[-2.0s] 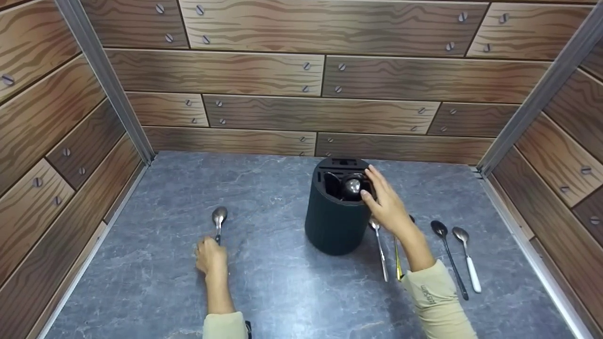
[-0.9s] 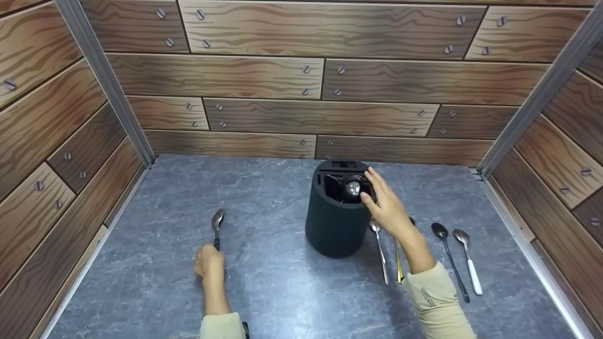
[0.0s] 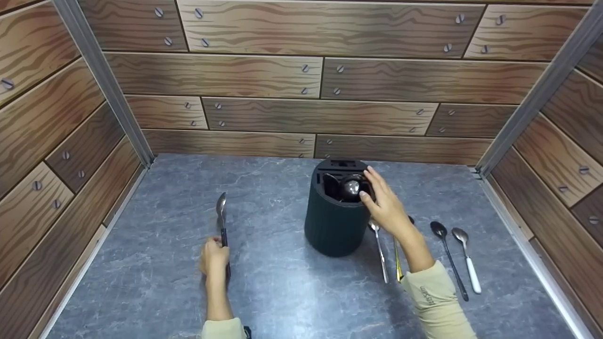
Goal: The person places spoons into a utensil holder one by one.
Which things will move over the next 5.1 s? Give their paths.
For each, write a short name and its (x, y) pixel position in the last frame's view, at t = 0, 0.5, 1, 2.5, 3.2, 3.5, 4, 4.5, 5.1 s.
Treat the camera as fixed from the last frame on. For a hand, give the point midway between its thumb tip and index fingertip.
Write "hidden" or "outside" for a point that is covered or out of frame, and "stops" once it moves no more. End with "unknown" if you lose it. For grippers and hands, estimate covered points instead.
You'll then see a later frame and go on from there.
steel spoon with black handle: (223, 232) (235, 225) (249, 218) (284, 185) (308, 163) (314, 157) (330, 177) (346, 195) (348, 197)
left hand: (234, 245) (248, 238) (261, 234) (295, 204) (318, 183) (326, 176) (340, 185) (347, 199) (337, 195)

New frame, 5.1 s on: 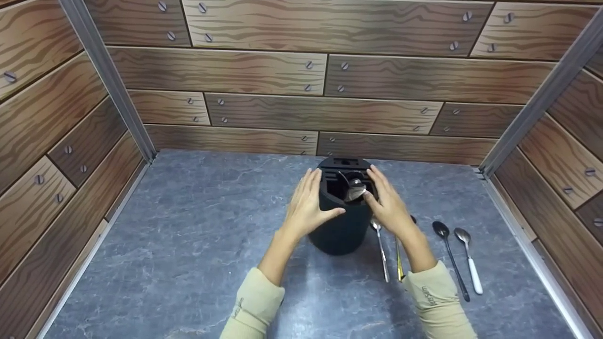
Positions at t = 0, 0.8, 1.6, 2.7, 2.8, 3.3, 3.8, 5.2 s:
all-silver spoon: (382, 250) (382, 250) (382, 250) (382, 250) (383, 249) (386, 240) (392, 229) (400, 214)
right hand: (372, 185) (372, 185) (394, 210) (391, 242) (390, 242) (393, 237) (396, 230) (408, 213)

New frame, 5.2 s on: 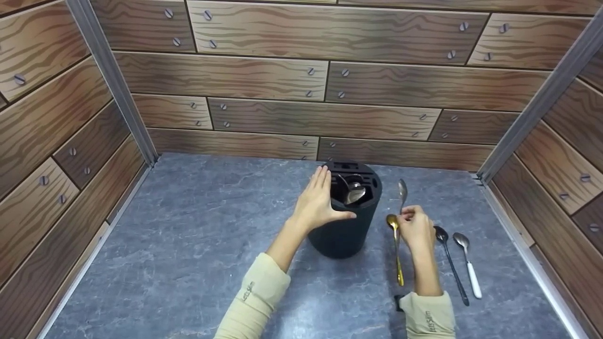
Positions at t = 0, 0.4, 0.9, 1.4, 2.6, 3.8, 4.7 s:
all-silver spoon: (399, 218) (400, 215) (400, 213) (405, 205) (405, 178) (375, 194) hidden
right hand: (407, 216) (409, 214) (408, 211) (413, 203) (412, 177) (383, 197) (401, 211)

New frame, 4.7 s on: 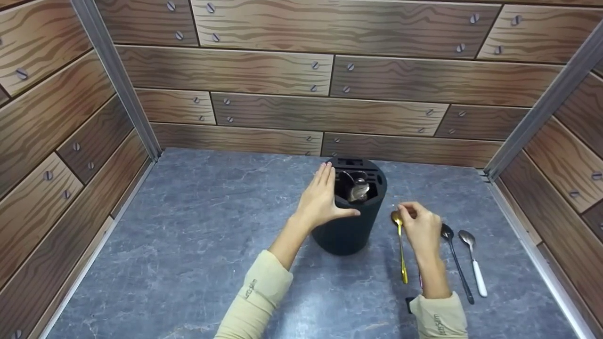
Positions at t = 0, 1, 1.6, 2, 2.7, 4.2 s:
gold spoon: (401, 248) (401, 248) (402, 247) (402, 246) (402, 243) (407, 221)
right hand: (406, 208) (407, 238) (408, 244) (409, 241) (406, 243) (412, 222)

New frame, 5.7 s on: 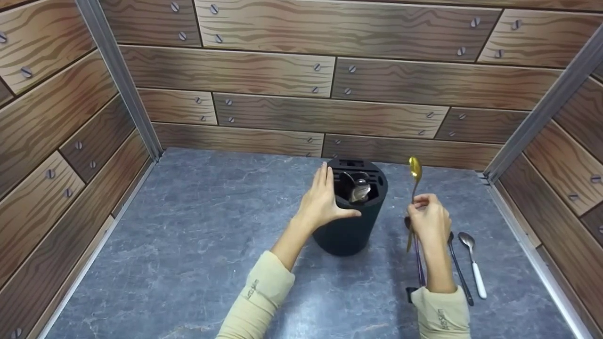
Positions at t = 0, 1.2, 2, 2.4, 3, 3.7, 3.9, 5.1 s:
gold spoon: (412, 204) (397, 175) (391, 170) (378, 180) hidden hidden hidden hidden
right hand: (420, 206) (405, 174) (398, 176) (386, 184) (390, 193) (405, 199) (413, 203) (423, 232)

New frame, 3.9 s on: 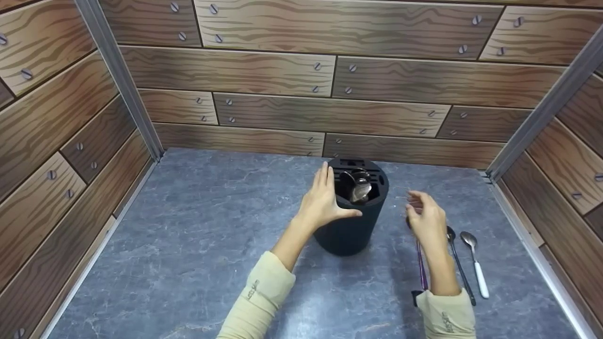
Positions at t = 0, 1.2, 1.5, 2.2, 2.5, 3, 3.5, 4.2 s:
purple spoon: (420, 255) (420, 255) (420, 255) (420, 251) (420, 250) (420, 245) (420, 236) (421, 226)
right hand: (414, 202) (424, 231) (423, 240) (426, 247) (426, 247) (426, 243) (427, 233) (427, 225)

